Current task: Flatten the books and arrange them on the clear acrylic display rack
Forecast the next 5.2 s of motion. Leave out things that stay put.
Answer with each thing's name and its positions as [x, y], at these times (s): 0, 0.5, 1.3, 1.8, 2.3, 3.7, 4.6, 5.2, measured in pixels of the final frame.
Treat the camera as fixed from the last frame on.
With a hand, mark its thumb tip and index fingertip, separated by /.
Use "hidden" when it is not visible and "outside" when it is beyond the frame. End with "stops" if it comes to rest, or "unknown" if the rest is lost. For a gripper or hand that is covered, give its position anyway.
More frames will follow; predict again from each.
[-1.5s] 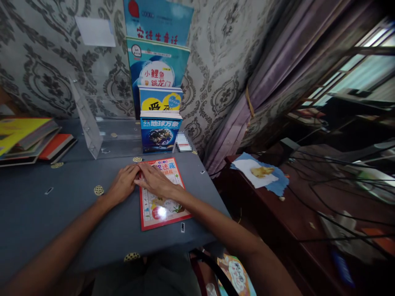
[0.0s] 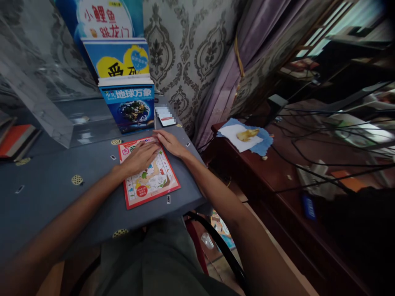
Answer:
red-bordered picture book: [147, 170] [146, 166] [138, 164] [137, 169] [138, 169] [136, 168] [144, 163] [144, 164]
left hand: [157, 153]/[161, 152] [170, 193]/[182, 189] [172, 165]/[171, 160] [140, 149]/[128, 147] [151, 161]/[152, 159] [151, 191]/[159, 173] [123, 169]/[132, 162] [128, 157]/[128, 147]
right hand: [156, 134]/[150, 131] [155, 134]/[149, 132] [160, 132]/[156, 134] [159, 132]/[156, 138] [160, 131]/[155, 136] [157, 139]/[155, 142] [156, 160]/[153, 160] [141, 146]/[144, 137]

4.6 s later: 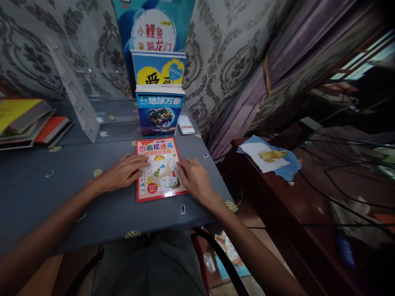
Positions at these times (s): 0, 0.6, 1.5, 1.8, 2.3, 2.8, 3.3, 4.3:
red-bordered picture book: [160, 168] [160, 169] [160, 169] [159, 168] [153, 156] [144, 142] [145, 141] [133, 145]
left hand: [141, 170]/[150, 165] [146, 159]/[147, 149] [142, 156]/[139, 142] [144, 156]/[144, 152] [133, 143]/[136, 138] [130, 148]/[133, 141] [131, 153]/[135, 144] [117, 150]/[119, 133]
right hand: [175, 166]/[171, 167] [160, 150]/[163, 142] [163, 169]/[166, 155] [163, 168]/[167, 152] [172, 149]/[170, 146] [163, 148]/[160, 146] [163, 149]/[160, 147] [154, 144]/[151, 150]

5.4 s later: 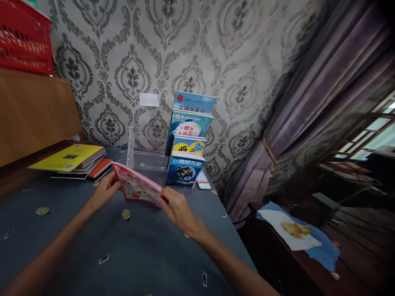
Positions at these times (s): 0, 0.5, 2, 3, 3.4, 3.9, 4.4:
red-bordered picture book: [139, 186] [126, 187] [147, 145] [146, 135] [150, 128] [149, 108] [142, 105]
left hand: [126, 180]/[126, 178] [120, 174]/[118, 173] [127, 141]/[132, 136] [127, 131]/[130, 130] [127, 122]/[135, 115] [127, 104]/[132, 97] [126, 101]/[126, 97]
right hand: [158, 196]/[156, 200] [155, 200]/[147, 194] [164, 154]/[162, 157] [164, 149]/[160, 150] [165, 133]/[163, 137] [166, 110]/[163, 112] [161, 101]/[160, 105]

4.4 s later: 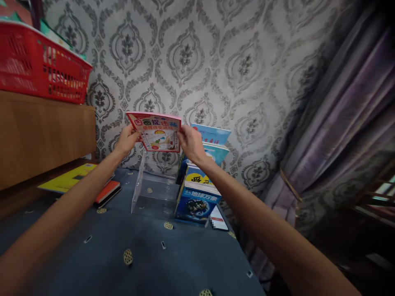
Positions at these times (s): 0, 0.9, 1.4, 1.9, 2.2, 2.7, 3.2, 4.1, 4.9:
red-bordered picture book: [157, 133] [163, 140] [163, 142] [164, 141] [165, 141] stops
yellow book with red edge: [73, 178] [73, 178] [73, 178] [73, 178] [73, 178] [73, 178] [77, 179] hidden [139, 274]
left hand: [144, 131]/[145, 127] [155, 135]/[153, 130] [153, 139]/[152, 136] [154, 141]/[152, 138] [153, 141]/[151, 139] [148, 143]/[147, 140] [108, 176]/[107, 172] unknown
right hand: [178, 133]/[176, 137] [184, 129]/[180, 122] [185, 127]/[180, 124] [183, 130]/[177, 123] [175, 145]/[169, 145] [160, 177]/[156, 176] [156, 231]/[153, 232] [158, 260]/[151, 253] [156, 259]/[151, 253]

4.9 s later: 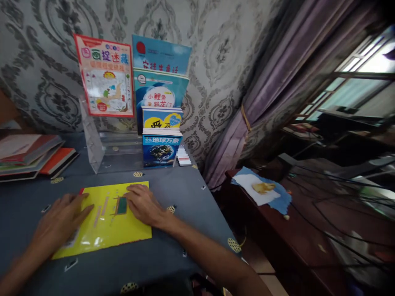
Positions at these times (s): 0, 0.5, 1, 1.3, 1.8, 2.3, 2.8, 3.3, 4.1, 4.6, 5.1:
yellow book with red edge: [106, 216] [137, 219] [134, 221] [130, 220] stops
left hand: [86, 203]/[87, 198] [113, 210]/[123, 200] unknown
right hand: [125, 201]/[121, 198] [133, 211]/[136, 191] [145, 205]/[148, 187] [143, 205]/[146, 187] [144, 206]/[146, 189] [148, 207]/[151, 189] [159, 217]/[156, 203] [173, 242]/[162, 233] [171, 241]/[161, 233] [167, 238]/[159, 234] [88, 237]/[82, 225]

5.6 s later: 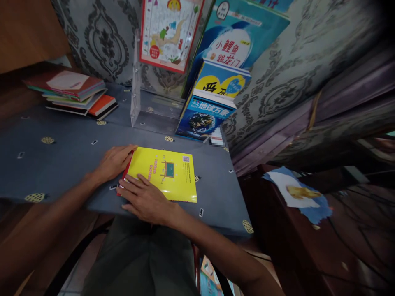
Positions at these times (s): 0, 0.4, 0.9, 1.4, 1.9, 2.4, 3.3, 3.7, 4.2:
yellow book with red edge: [159, 174] [159, 174] [159, 174] [159, 174] [159, 174] [159, 174] [158, 185] [159, 187] [171, 166]
left hand: [131, 153]/[138, 149] [138, 161]/[140, 156] [139, 161]/[140, 156] [139, 161]/[140, 155] [138, 161]/[141, 155] [137, 161]/[143, 158] [155, 217]/[160, 195] [145, 204]/[158, 198] [148, 174]/[153, 175]
right hand: [119, 208]/[116, 190] [135, 195]/[130, 185] [178, 188]/[176, 174] [158, 175]/[158, 162] [178, 169]/[181, 157] [183, 170]/[182, 160] [179, 223]/[175, 201] [184, 221]/[177, 209] [198, 171]/[194, 164]

